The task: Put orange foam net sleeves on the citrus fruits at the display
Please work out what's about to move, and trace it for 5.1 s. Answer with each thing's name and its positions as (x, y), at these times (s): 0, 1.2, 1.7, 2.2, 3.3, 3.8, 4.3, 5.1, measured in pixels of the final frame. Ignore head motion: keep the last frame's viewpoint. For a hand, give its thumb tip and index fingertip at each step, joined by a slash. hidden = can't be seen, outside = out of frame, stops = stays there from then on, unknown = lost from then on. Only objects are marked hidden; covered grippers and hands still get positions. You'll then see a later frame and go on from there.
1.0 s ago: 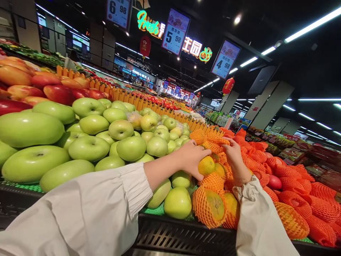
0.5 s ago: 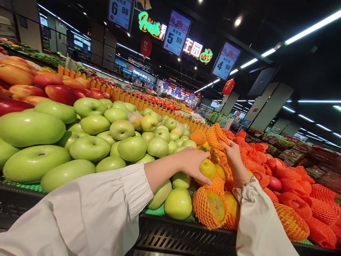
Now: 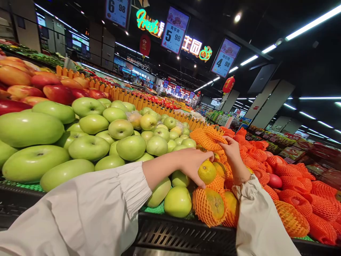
orange foam net sleeve: (213, 139) (210, 141) (218, 155) (215, 150) (205, 164) (218, 163) (206, 162) (205, 163)
left hand: (204, 190)/(211, 163) (197, 137)/(197, 139) (212, 146)/(204, 150) (203, 134)/(201, 139) (202, 153)/(198, 155) (215, 152)/(213, 150) (198, 154)/(200, 155) (192, 153)/(197, 154)
right hand: (216, 142)/(218, 140) (216, 149)/(215, 143) unknown

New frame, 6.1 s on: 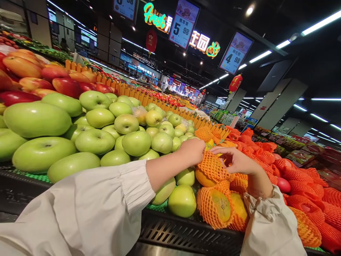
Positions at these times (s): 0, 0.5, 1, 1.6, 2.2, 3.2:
yellow-orange citrus fruit: (207, 174) (207, 174) (209, 173) (217, 144) (224, 139) (219, 145)
orange foam net sleeve: (214, 166) (214, 168) (215, 168) (216, 144) (223, 139) (216, 144)
left hand: (200, 154)/(202, 154) (202, 154)/(202, 154) (205, 149)/(203, 151) (216, 146)/(212, 134) (221, 147)/(212, 141) (204, 154)/(212, 130)
right hand: (219, 172)/(209, 159) (221, 172)/(210, 158) (219, 174)/(212, 157) (217, 150)/(224, 141) (222, 146)/(230, 134) (216, 152)/(221, 137)

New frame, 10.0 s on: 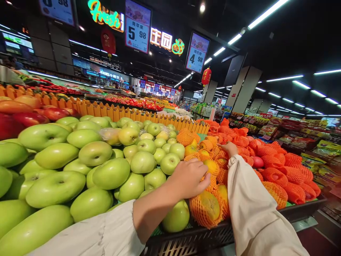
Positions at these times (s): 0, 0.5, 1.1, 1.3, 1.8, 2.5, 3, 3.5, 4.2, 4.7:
yellow-orange citrus fruit: hidden hidden (206, 130) (187, 147) (195, 172) stops
orange foam net sleeve: hidden hidden hidden hidden (202, 147) (197, 132) (195, 137) (200, 141) (199, 142) (199, 149)
left hand: (206, 174)/(200, 178) (204, 171)/(199, 175) (198, 153)/(186, 134) (197, 151)/(180, 135) (196, 185)/(199, 160) (193, 153)/(186, 136) (189, 148)/(186, 148) (197, 155)/(195, 151) (191, 147)/(189, 147) (192, 146)/(189, 147)

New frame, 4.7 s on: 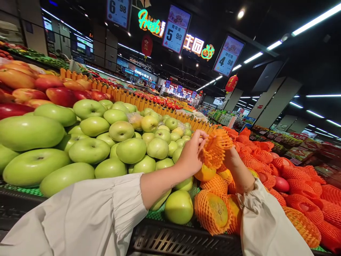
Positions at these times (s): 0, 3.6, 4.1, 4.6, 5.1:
yellow-orange citrus fruit: (205, 169) (221, 146) (215, 144) (213, 150) (208, 148)
orange foam net sleeve: (216, 148) (222, 146) (215, 144) (213, 150) (208, 147)
left hand: (210, 142)/(206, 142) (210, 141)/(205, 138) (204, 139)/(203, 140) (206, 140)/(198, 137) (219, 152)/(202, 141)

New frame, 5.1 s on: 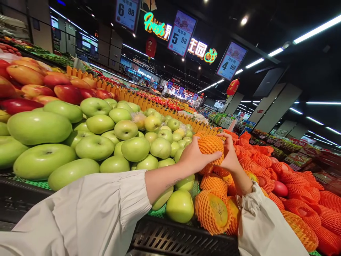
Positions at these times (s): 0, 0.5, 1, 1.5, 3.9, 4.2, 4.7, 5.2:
yellow-orange citrus fruit: (210, 149) (212, 150) (219, 155) (218, 158) (228, 166) stops
orange foam net sleeve: (210, 149) (212, 149) (219, 154) (218, 157) (228, 166) stops
left hand: (221, 153)/(204, 142) (221, 146)/(207, 141) (233, 166)/(217, 147) (234, 166)/(221, 154) (212, 142)/(211, 149) stops
right hand: (208, 163)/(218, 137) (225, 141)/(224, 143) (225, 139)/(222, 142) (218, 140)/(216, 144) (257, 144)/(255, 153) (255, 158)/(257, 166) (224, 162)/(229, 162) unknown

